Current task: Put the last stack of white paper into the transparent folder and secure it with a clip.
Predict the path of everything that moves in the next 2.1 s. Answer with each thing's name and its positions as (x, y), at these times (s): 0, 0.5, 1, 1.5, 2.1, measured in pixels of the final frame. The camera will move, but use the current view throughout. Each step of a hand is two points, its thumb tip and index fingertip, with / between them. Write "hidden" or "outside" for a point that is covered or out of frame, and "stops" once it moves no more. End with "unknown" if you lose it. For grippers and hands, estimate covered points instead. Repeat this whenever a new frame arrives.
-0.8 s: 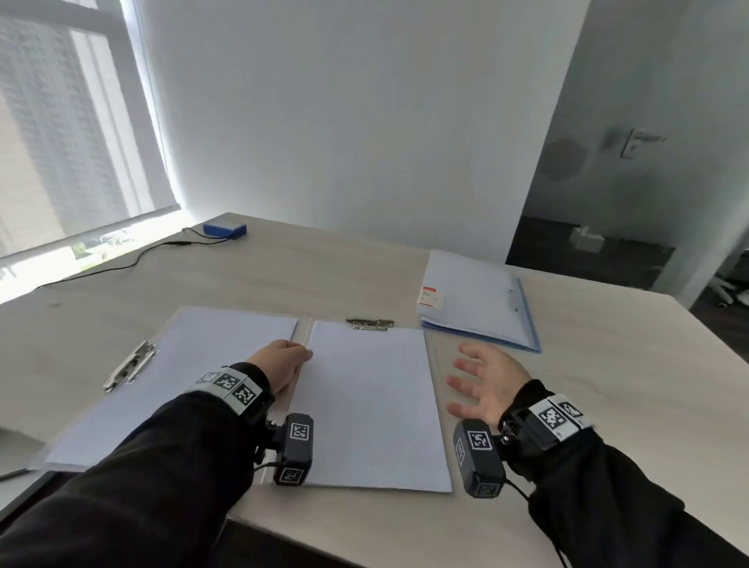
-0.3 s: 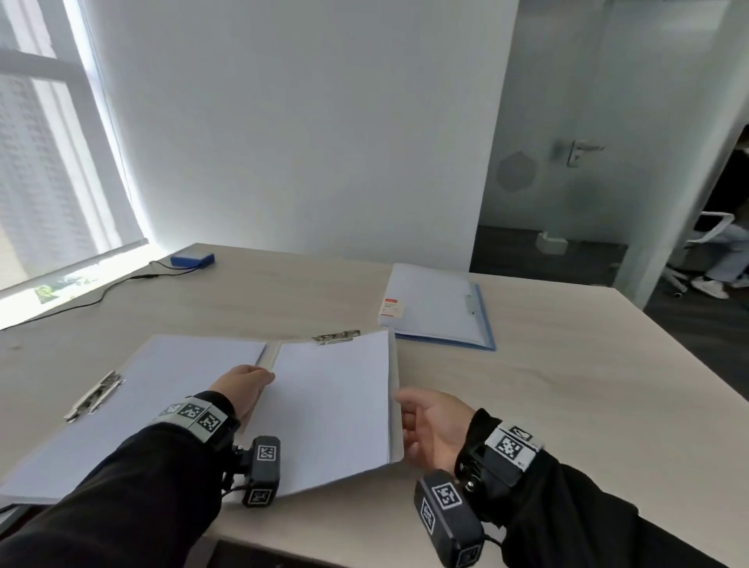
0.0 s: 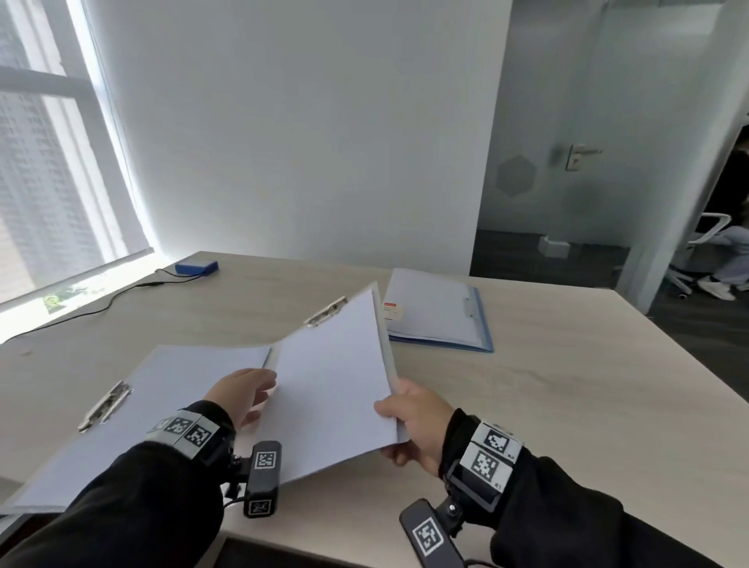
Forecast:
transparent clip folder with white paper: (314, 392) (391, 307) (407, 333) (440, 335) (439, 302)
left hand: (273, 376)/(277, 378) (275, 344)/(293, 387) (353, 358)/(357, 330) (391, 365)/(381, 331) (390, 321)/(383, 310)
right hand: (377, 407)/(365, 398) (458, 353)/(449, 330) (474, 372)/(464, 359) (490, 355)/(481, 354) (493, 325)/(491, 315)

